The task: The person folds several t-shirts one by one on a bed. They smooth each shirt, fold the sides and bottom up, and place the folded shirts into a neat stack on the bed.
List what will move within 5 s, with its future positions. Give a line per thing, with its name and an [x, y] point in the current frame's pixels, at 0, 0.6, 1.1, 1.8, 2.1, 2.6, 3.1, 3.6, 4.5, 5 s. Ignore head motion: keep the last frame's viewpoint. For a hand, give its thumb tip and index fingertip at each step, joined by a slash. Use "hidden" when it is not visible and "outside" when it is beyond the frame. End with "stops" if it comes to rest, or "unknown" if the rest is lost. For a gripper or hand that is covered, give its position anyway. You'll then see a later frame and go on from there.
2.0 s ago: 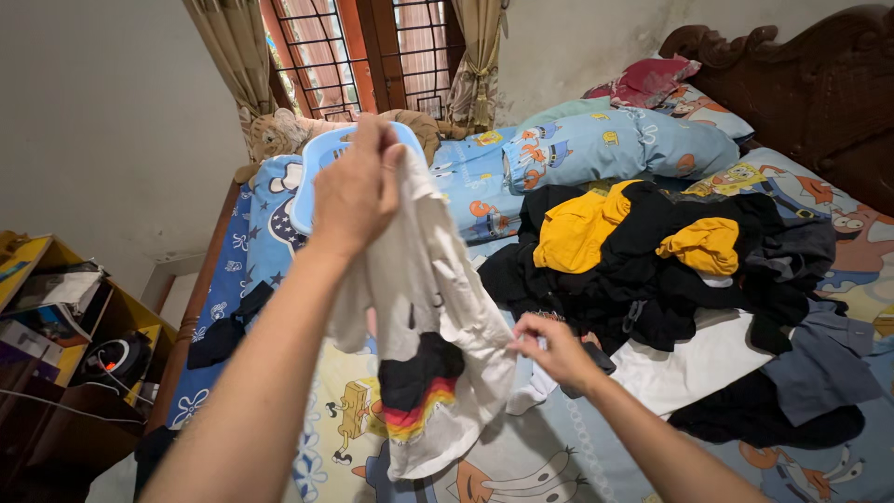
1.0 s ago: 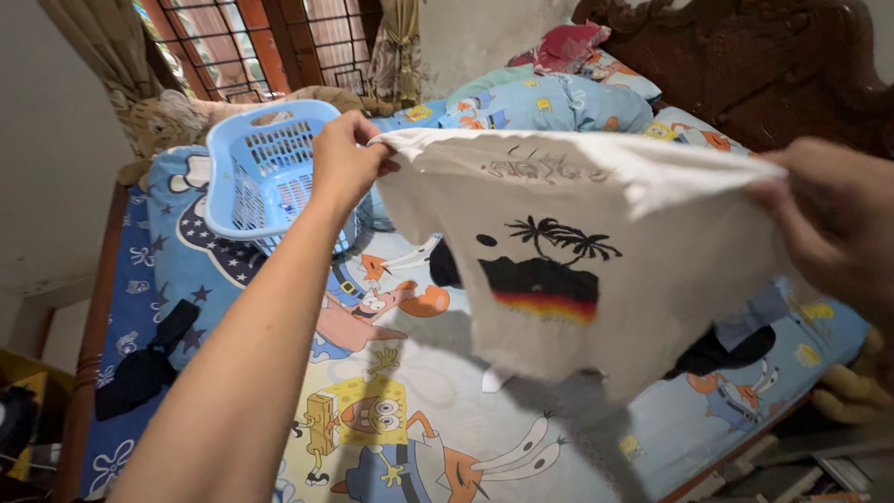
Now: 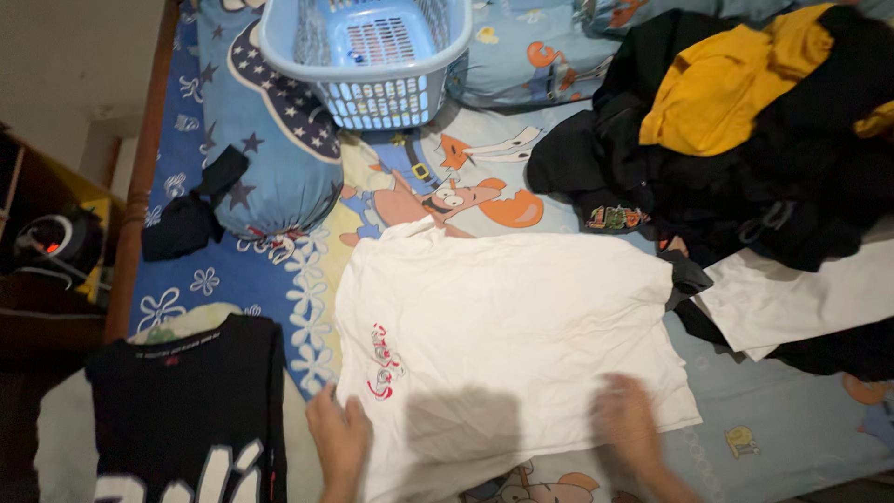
white t-shirt with palm tree print: [510, 342] [499, 337] [487, 197] [491, 355] [492, 349] [501, 354] [498, 320] [500, 320] [522, 379] [526, 377]
left hand: [354, 403]/[330, 390] [313, 427]/[341, 419] outside/[0, 186] [326, 498]/outside outside [331, 464]/[345, 466] [349, 412]/[321, 415] [338, 423]/[321, 425] [502, 455]/[462, 421] [392, 474]/[358, 449]
right hand: [609, 406]/[607, 392] [704, 313]/[715, 308] outside/[875, 72] [688, 406]/[687, 401] [688, 423]/[679, 404] [704, 355]/[692, 347] [649, 315]/[654, 318] [675, 322]/[681, 310] [563, 467]/[564, 417] [623, 375]/[625, 349]

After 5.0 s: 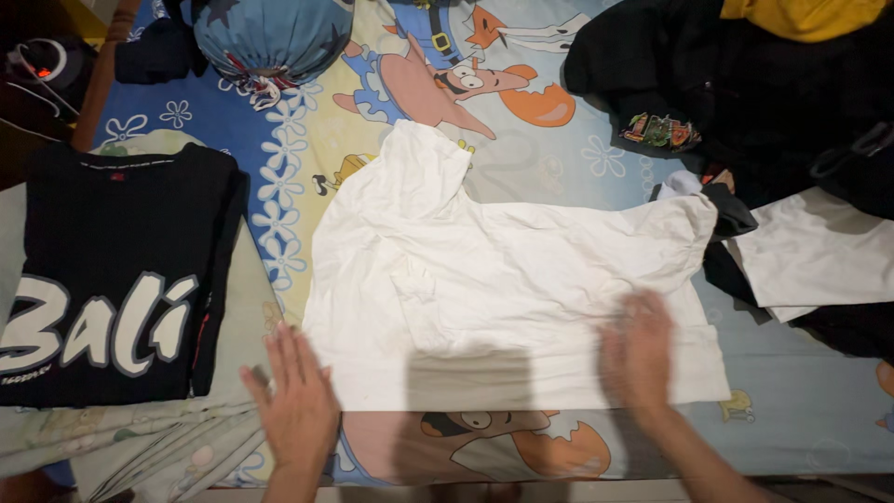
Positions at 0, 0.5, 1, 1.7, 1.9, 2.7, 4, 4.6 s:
white t-shirt with palm tree print: [503, 300] [502, 301] [501, 303] [492, 308] [505, 307] [497, 295] [501, 339] [505, 333]
white and gray socks: [712, 200] [712, 200] [712, 200] [712, 200] [712, 200] [712, 200] [661, 119] [659, 168]
left hand: [330, 366]/[299, 331] [347, 325]/[385, 329] [285, 298]/[351, 318] [303, 268]/[282, 263] [350, 198]/[325, 178] [331, 177]/[335, 151] [300, 233]/[289, 250] [290, 231]/[294, 244]
right hand: [614, 325]/[625, 297] [408, 293]/[424, 286] [440, 441]/[430, 419] [570, 293]/[571, 267] [662, 231]/[661, 192] [713, 246]/[721, 235] [673, 147]/[678, 125] [711, 259]/[718, 270]

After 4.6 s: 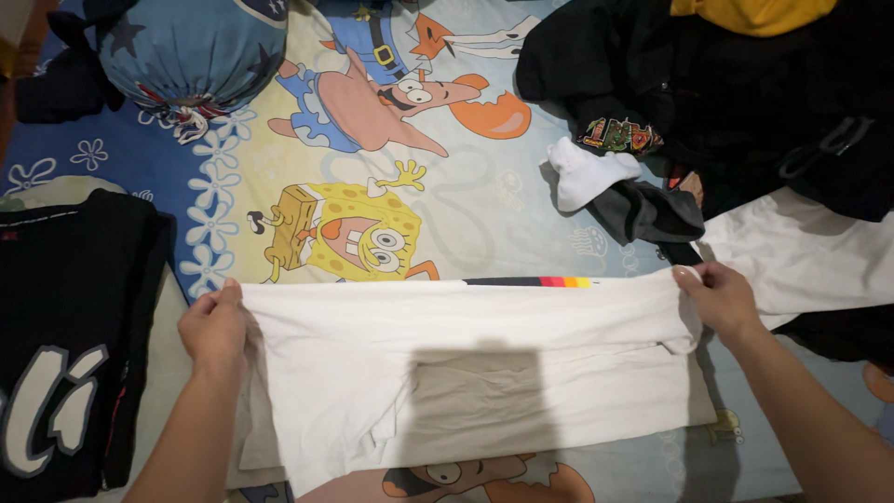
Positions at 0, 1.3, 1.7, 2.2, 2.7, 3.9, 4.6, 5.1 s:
left hand: [234, 281]/[241, 294] [239, 279]/[241, 294] [371, 344]/[362, 303] [302, 336]/[292, 303] [223, 320]/[307, 323] [244, 344]/[256, 350] [360, 364]/[334, 319] [292, 382]/[234, 392]
right hand: [677, 272]/[685, 282] [674, 258]/[691, 266] [512, 356]/[509, 309] [513, 334]/[510, 315] [366, 321]/[376, 335] [379, 314]/[390, 317] [423, 341]/[432, 292] [432, 348]/[442, 304]

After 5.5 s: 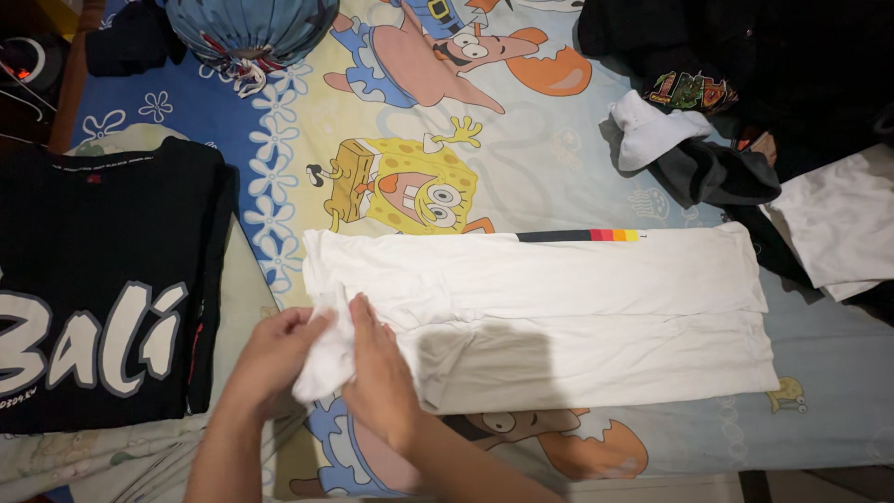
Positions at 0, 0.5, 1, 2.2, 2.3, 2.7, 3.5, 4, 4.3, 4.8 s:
white t-shirt with palm tree print: [531, 321] [475, 344] [575, 311] [569, 334] [565, 333] [581, 336] [574, 328] [336, 245] [185, 250] [214, 253]
left hand: [317, 317]/[321, 322] [359, 300]/[385, 284] [693, 269]/[649, 226] [554, 249]/[540, 249] [543, 243]/[529, 246] [610, 308]/[611, 260] [529, 318]/[521, 317] [144, 350]/[157, 349] outside [3, 351]/outside
right hand: [349, 377]/[352, 299] [279, 460]/[267, 339] [728, 278]/[634, 231] [715, 249]/[715, 253] [721, 250]/[723, 254] [626, 298]/[642, 259] [693, 300]/[709, 307] [321, 158]/[341, 132] outside/[7, 117] [18, 211]/outside

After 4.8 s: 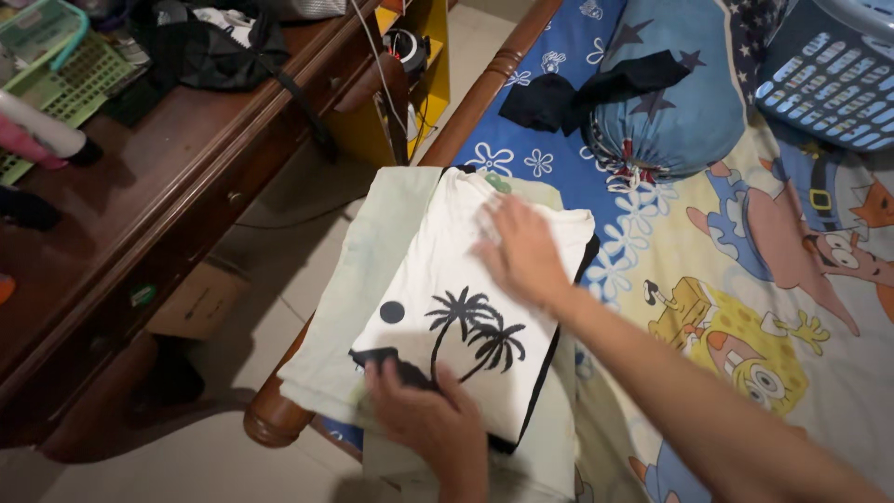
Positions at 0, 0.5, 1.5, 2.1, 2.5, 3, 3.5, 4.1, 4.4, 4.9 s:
white t-shirt with palm tree print: [475, 300] [467, 319] [428, 257] stops
left hand: [439, 368]/[391, 365] [448, 339]/[367, 342] [779, 369]/[764, 366] outside outside outside unknown
right hand: [477, 249]/[488, 209] [460, 264]/[451, 224] outside outside unknown

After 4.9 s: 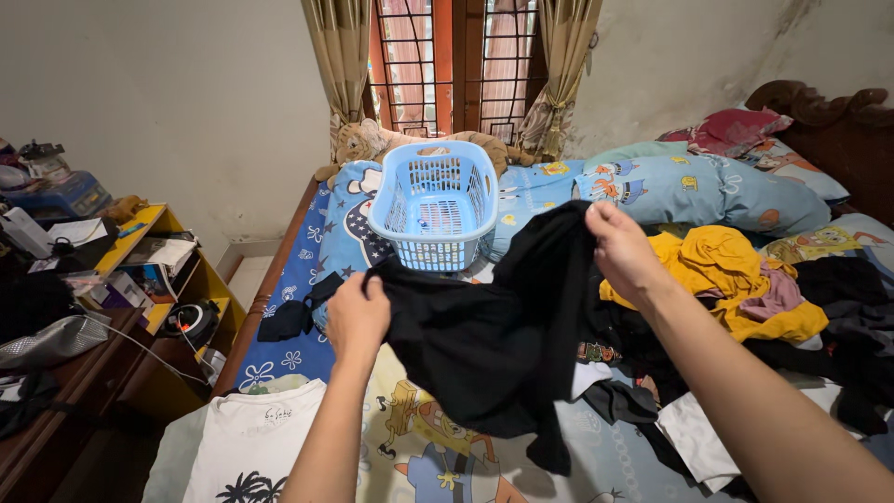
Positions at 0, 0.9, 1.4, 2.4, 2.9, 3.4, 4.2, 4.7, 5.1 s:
black t-shirt with yellow emblem: [489, 335] [512, 365] [479, 344] [530, 278] [510, 329] [444, 312] [445, 325] [409, 337] [410, 312]
left hand: [374, 280]/[366, 279] [516, 262]/[512, 251] [487, 196]/[490, 208] [507, 305]/[504, 289] [391, 352]/[382, 344] [261, 271]/[270, 253] [318, 261]/[315, 256] [339, 230]/[335, 226] [272, 222]/[262, 214]
right hand: [586, 205]/[575, 211] [540, 285]/[542, 257] [499, 289]/[526, 239] [606, 100]/[586, 93] [732, 150]/[721, 138] [700, 262]/[696, 247] [664, 307]/[660, 304] [593, 372]/[585, 379] [620, 269]/[616, 260]

